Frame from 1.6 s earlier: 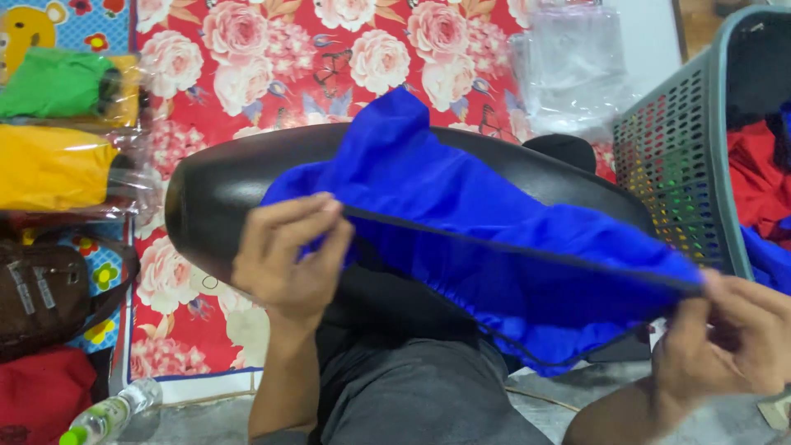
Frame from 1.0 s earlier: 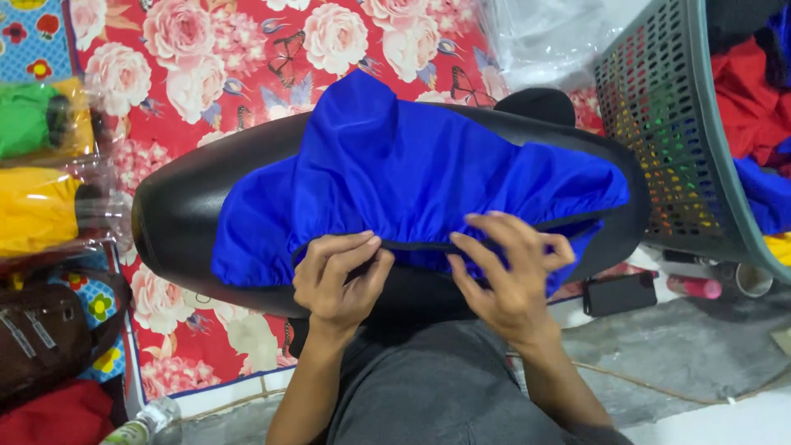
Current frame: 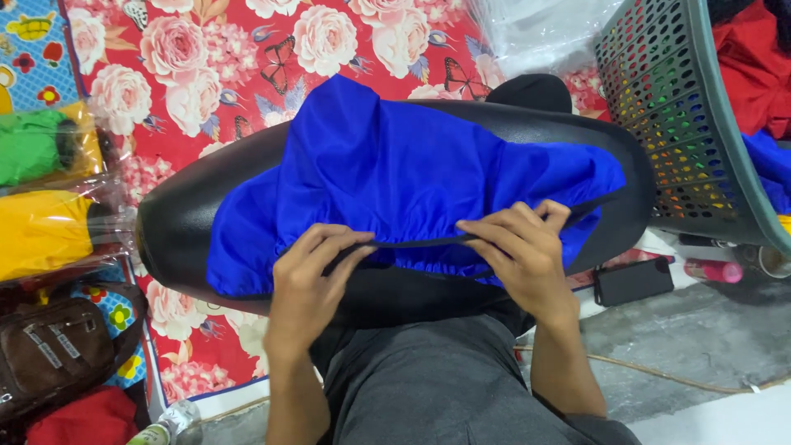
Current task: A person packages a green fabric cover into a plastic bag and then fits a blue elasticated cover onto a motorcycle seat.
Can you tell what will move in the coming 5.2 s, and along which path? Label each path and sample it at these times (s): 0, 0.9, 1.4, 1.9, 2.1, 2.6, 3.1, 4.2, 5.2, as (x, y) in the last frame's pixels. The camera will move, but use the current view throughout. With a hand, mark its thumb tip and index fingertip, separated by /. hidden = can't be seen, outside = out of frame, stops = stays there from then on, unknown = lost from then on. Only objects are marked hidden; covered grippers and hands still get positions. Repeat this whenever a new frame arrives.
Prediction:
blue elasticated seat cover: (402, 192) (386, 194) (400, 199) (395, 197) (395, 194) (389, 198) (378, 201) (381, 204) (365, 206)
left hand: (363, 241)/(367, 234) (342, 238)/(349, 234) (329, 252)/(321, 234) (418, 232)/(420, 244) (398, 228)/(398, 244) (342, 222)/(349, 239) (322, 231)/(323, 237) (379, 256)/(385, 245) (386, 215)/(395, 227)
right hand: (467, 226)/(463, 220) (460, 240)/(451, 236) (463, 228)/(464, 249) (465, 225)/(465, 240) (490, 208)/(492, 221) (530, 200)/(525, 213) (552, 220)/(550, 235) (509, 233)/(501, 229) (476, 222)/(486, 236)

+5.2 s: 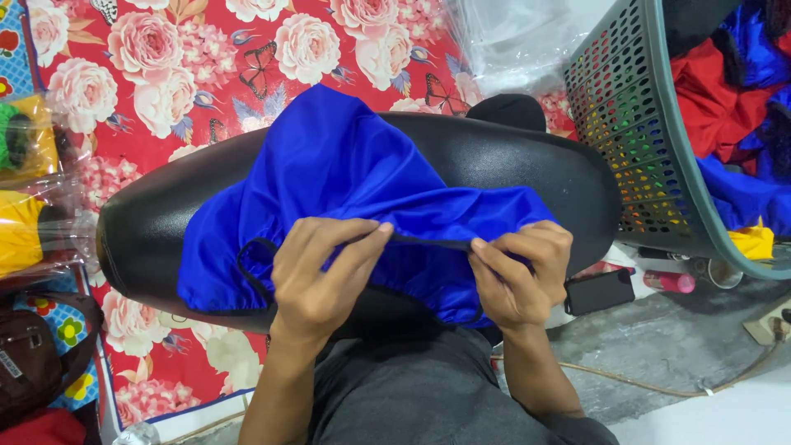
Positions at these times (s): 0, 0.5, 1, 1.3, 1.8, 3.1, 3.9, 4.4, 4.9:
blue elasticated seat cover: (358, 210) (361, 209) (370, 213) (363, 210) (359, 215) (364, 203) (389, 194) (380, 227) (384, 226)
left hand: (381, 219)/(391, 232) (325, 225)/(328, 242) (240, 249)/(246, 272) (314, 243)/(312, 257) (391, 233)/(384, 225) (419, 255)/(403, 252) (308, 231)/(317, 245) (324, 230)/(333, 235) (299, 224)/(309, 234)
right hand: (467, 229)/(476, 242) (506, 232)/(507, 246) (605, 212)/(598, 234) (547, 213)/(550, 225) (504, 232)/(506, 227) (489, 229)/(494, 246) (557, 240)/(547, 246) (527, 196)/(529, 203) (565, 205)/(556, 206)

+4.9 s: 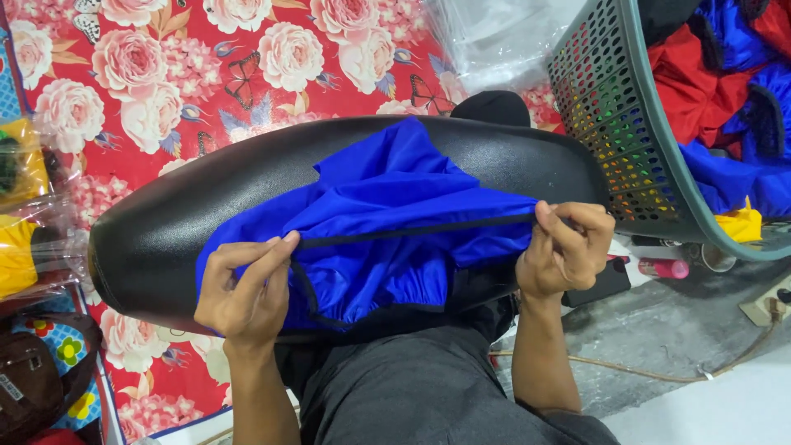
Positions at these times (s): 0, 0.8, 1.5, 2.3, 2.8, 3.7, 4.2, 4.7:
blue elasticated seat cover: (368, 229) (386, 231) (400, 233) (357, 244) (366, 233) (377, 225) (366, 230) (362, 222)
left hand: (284, 232)/(294, 241) (309, 224)/(302, 248) (313, 222)/(322, 231) (460, 233)/(462, 232) (375, 195)/(388, 214) (324, 222)/(338, 229) (326, 222)/(337, 241) (339, 233)/(361, 235)
right hand: (547, 198)/(537, 199) (535, 198)/(529, 230) (527, 215)/(533, 219) (495, 251)/(516, 253) (490, 226)/(485, 241) (495, 211)/(501, 219) (494, 211)/(487, 239) (468, 223)/(467, 220)

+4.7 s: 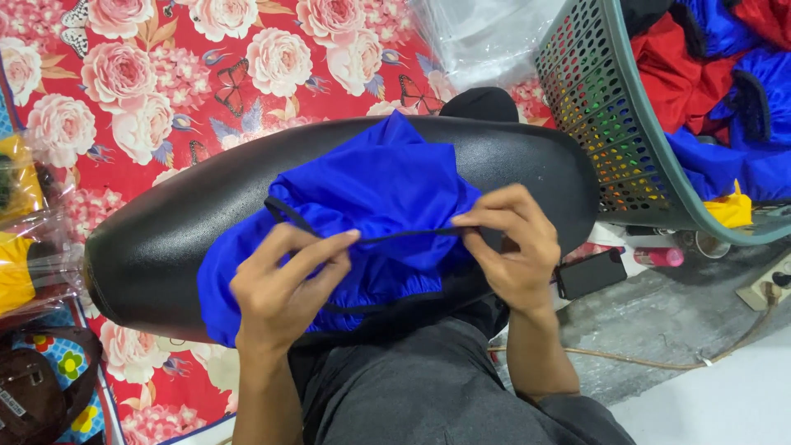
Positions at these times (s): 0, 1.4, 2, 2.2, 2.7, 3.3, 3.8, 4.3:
blue elasticated seat cover: (352, 222) (389, 244) (387, 237) (387, 235) (388, 234) (388, 232) (394, 231) (395, 232)
left hand: (330, 235)/(351, 235) (279, 240)/(274, 267) (275, 241)/(283, 252) (271, 242)/(276, 252) (264, 236)/(274, 247) (282, 227)/(289, 232) (296, 218)/(303, 221) (333, 249)/(330, 243)
right hand: (459, 219)/(456, 217) (487, 226)/(483, 230) (433, 232)/(431, 238) (445, 231)/(440, 235) (450, 233)/(438, 232) (456, 230)/(442, 244) (464, 211)/(466, 250) (474, 207)/(466, 231)

